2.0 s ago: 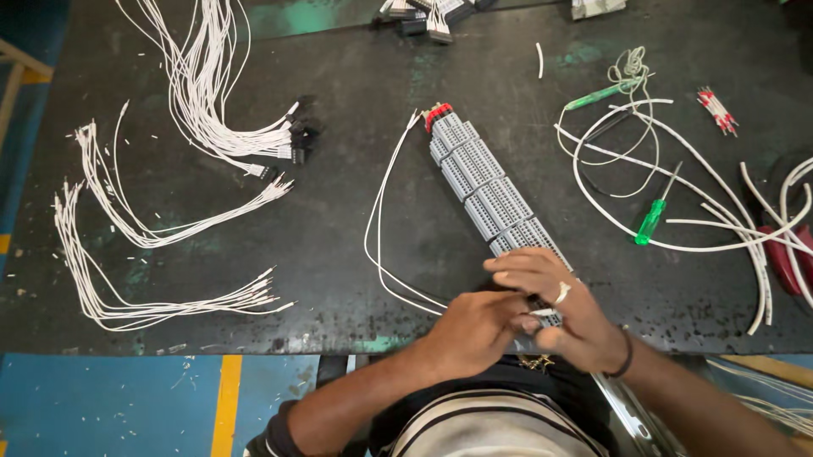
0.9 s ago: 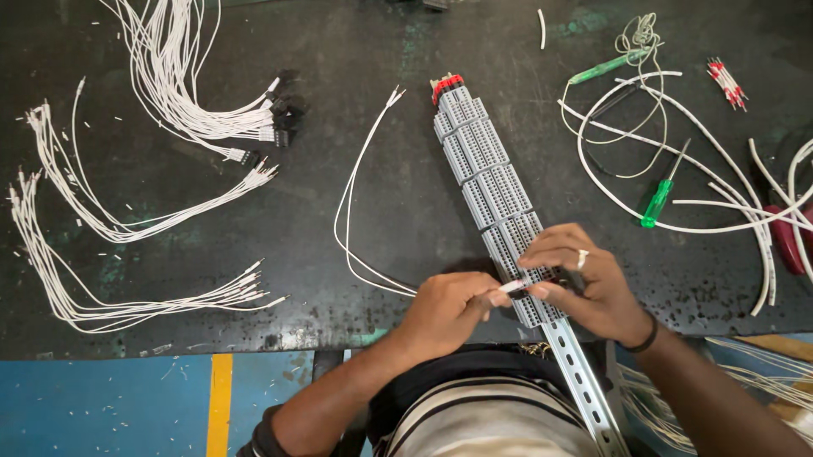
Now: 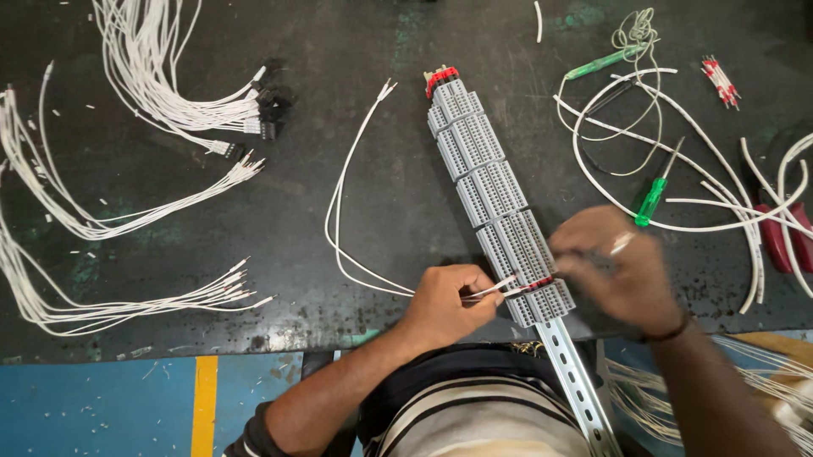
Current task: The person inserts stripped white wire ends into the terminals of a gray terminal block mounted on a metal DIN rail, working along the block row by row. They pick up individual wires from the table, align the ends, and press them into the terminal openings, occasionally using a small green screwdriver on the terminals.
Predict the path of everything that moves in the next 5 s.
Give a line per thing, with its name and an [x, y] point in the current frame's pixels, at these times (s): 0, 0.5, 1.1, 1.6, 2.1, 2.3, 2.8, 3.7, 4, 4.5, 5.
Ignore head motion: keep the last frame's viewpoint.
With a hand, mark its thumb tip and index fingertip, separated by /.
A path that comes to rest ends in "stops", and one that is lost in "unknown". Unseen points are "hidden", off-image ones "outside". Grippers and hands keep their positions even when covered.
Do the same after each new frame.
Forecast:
green screwdriver: [657, 189] [669, 177] [724, 232] [597, 276] [541, 272] [542, 261] [555, 284] hidden hidden hidden hidden
pair of white wires: [332, 239] [331, 234] [327, 235] [325, 232] [323, 227] [325, 226] [324, 237] [328, 224] stops
left hand: [496, 297]/[488, 297] [493, 298]/[482, 295] [486, 297]/[478, 292] [483, 293]/[481, 288] [478, 287]/[477, 283] [479, 282]/[477, 278] [486, 289]/[487, 288] [502, 297]/[491, 295] [499, 296]/[489, 294] [499, 297]/[489, 295] [499, 295]/[496, 291]
right hand: [555, 263]/[559, 245] [668, 196]/[694, 183] [758, 223]/[712, 220] [627, 263]/[597, 271] [552, 272]/[535, 265] [557, 276]/[552, 289] [561, 283]/[556, 299] outside outside outside outside

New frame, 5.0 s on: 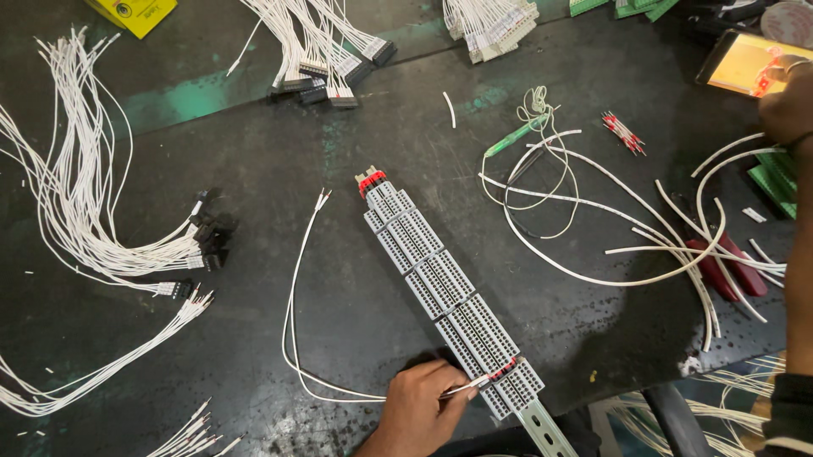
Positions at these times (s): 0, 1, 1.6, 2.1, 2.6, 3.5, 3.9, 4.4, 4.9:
green screwdriver: hidden hidden [628, 357] [553, 408] [534, 409] hidden hidden hidden hidden
pair of white wires: [290, 353] [283, 360] [249, 443] [248, 451] [245, 449] [290, 397] [289, 440] outside outside
left hand: [472, 391]/[468, 387] [472, 391]/[466, 387] [459, 404]/[462, 394] [454, 415]/[450, 415] [462, 407]/[453, 407] [472, 411]/[454, 406] [461, 409]/[452, 409] [461, 416]/[457, 410] [464, 415]/[460, 411]
right hand: [769, 80]/[758, 41] [770, 49]/[774, 17] [658, 350]/[621, 348] [586, 410]/[556, 417] [565, 411]/[538, 422] outside outside [508, 437]/[507, 445] [502, 447]/[506, 452]

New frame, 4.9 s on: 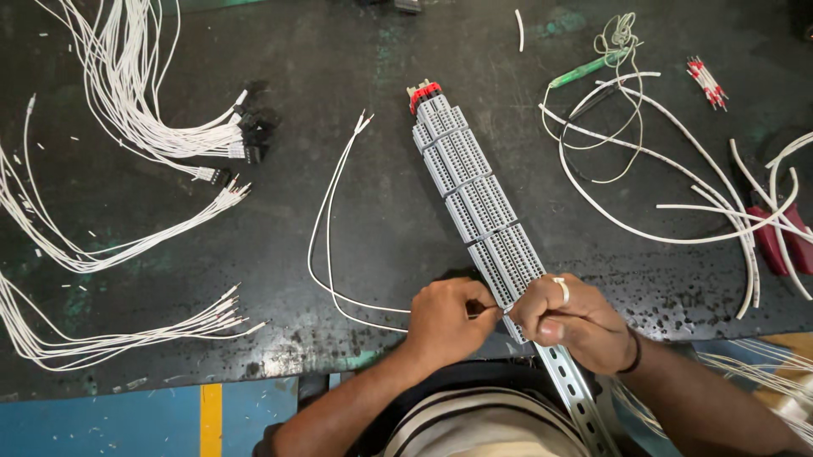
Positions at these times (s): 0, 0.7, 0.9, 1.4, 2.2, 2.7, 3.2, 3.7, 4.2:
green screwdriver: hidden hidden hidden hidden hidden [560, 234] [521, 182] [546, 198] hidden
pair of white wires: [320, 279] [338, 273] [343, 286] [352, 286] [358, 281] [358, 281] [373, 333] [316, 332] [308, 300]
gray terminal block on DIN rail: [489, 226] [489, 226] [489, 226] [489, 226] [489, 226] [485, 248] [473, 242] [520, 256] [516, 261]
left hand: [495, 311]/[490, 309] [497, 310]/[486, 311] [492, 315]/[486, 312] [482, 317]/[474, 314] [439, 281]/[434, 265] [358, 136]/[327, 109] [367, 138]/[360, 130] [390, 140]/[392, 133] [412, 150]/[417, 140]
right hand: [542, 324]/[541, 336] [545, 327]/[539, 337] [541, 326]/[534, 338] [593, 350]/[565, 363] [587, 311]/[558, 322] [473, 257]/[483, 237] [433, 211]/[441, 125] [453, 223]/[459, 136] [440, 140]/[443, 127]

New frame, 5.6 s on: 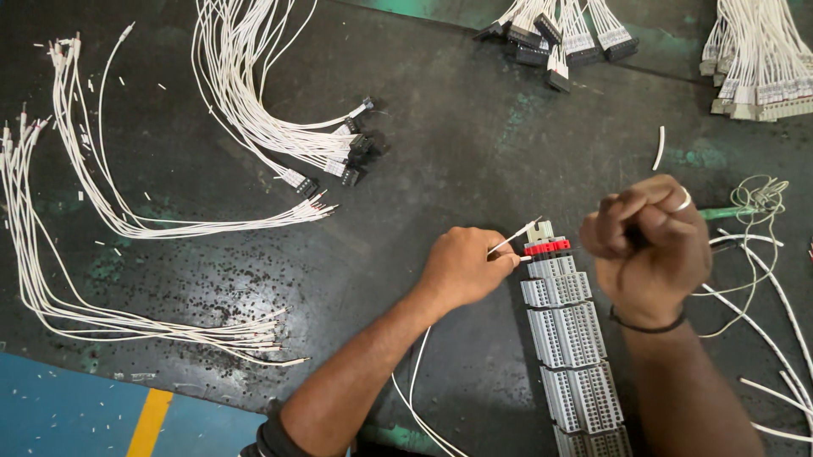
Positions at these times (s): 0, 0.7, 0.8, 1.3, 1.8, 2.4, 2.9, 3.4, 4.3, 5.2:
green screwdriver: [625, 235] [604, 228] [597, 230] [586, 229] [656, 222] [590, 234] [601, 236] [625, 240] [599, 247] [636, 304]
pair of white wires: [404, 387] [402, 382] [404, 380] [419, 385] [411, 407] [408, 389] [406, 381] [407, 382] [415, 397] [408, 400]
left hand: [515, 259]/[507, 258] [505, 247]/[500, 249] [510, 249]/[503, 250] [523, 249]/[516, 249] [520, 244]/[521, 238] [524, 248]/[523, 250] [515, 259]/[507, 257] [514, 262]/[508, 261] [528, 262]/[520, 261] [492, 276]/[483, 280]
right hand: [656, 214]/[630, 222] [622, 211]/[596, 213] [610, 210]/[590, 212] [597, 218]/[582, 220] [619, 224]/[622, 236] [552, 255]/[549, 241] [554, 267]/[563, 242] [654, 221]/[622, 231] [604, 239]/[589, 239] [593, 302]/[600, 286]

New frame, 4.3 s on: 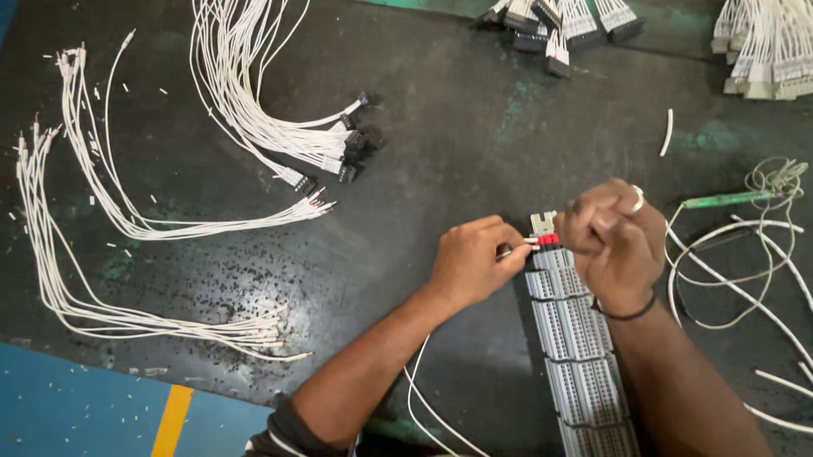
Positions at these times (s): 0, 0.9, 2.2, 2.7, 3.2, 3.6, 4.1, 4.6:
green screwdriver: [594, 231] [651, 325] [705, 381] [690, 359] hidden hidden hidden [729, 392]
pair of white wires: [410, 385] [405, 381] [408, 388] [416, 401] stops
white wire harness with black connector: [224, 128] [224, 128] [224, 128] [224, 128] [226, 125] [147, 47] hidden hidden
gray terminal block on DIN rail: [579, 358] [579, 358] [590, 414] [605, 424] [613, 415] stops
left hand: [526, 250]/[518, 249] [488, 264]/[480, 268] [402, 426]/[414, 419] [398, 264]/[394, 258] [310, 173]/[276, 180] [196, 100]/[177, 93] unknown
right hand: [598, 223]/[583, 223] [587, 287]/[595, 271] [548, 296]/[572, 256] [557, 290]/[579, 261] [595, 262]/[607, 254] [606, 258]/[616, 246] [623, 252]/[632, 247] [607, 305]/[638, 249]

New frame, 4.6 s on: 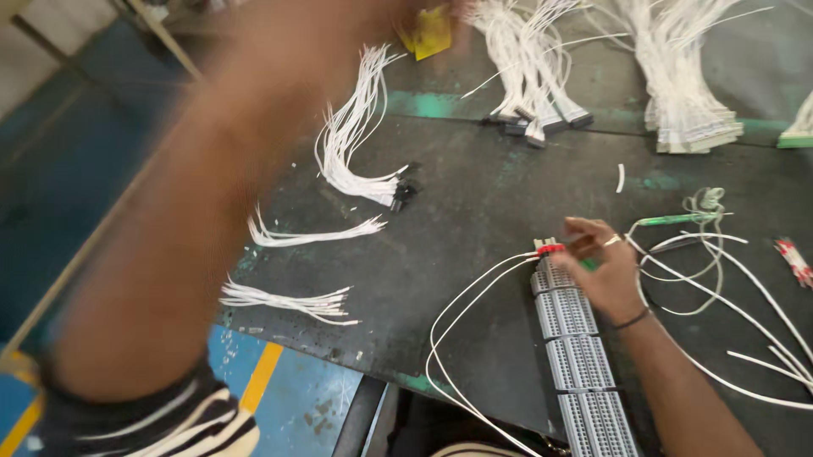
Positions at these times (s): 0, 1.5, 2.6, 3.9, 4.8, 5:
white wire harness with black connector: hidden [438, 330] [404, 249] [395, 239] [391, 247] [392, 248]
left hand: [449, 68]/[461, 49] [524, 265]/[517, 273] [524, 279]/[533, 283] [525, 267]/[517, 265] [521, 278]/[516, 278] [522, 280]/[517, 281]
right hand: [554, 260]/[568, 223] [559, 246]/[542, 244] [559, 246]/[554, 222] [545, 258]/[537, 254] [581, 248]/[593, 236] [583, 267]/[594, 255]

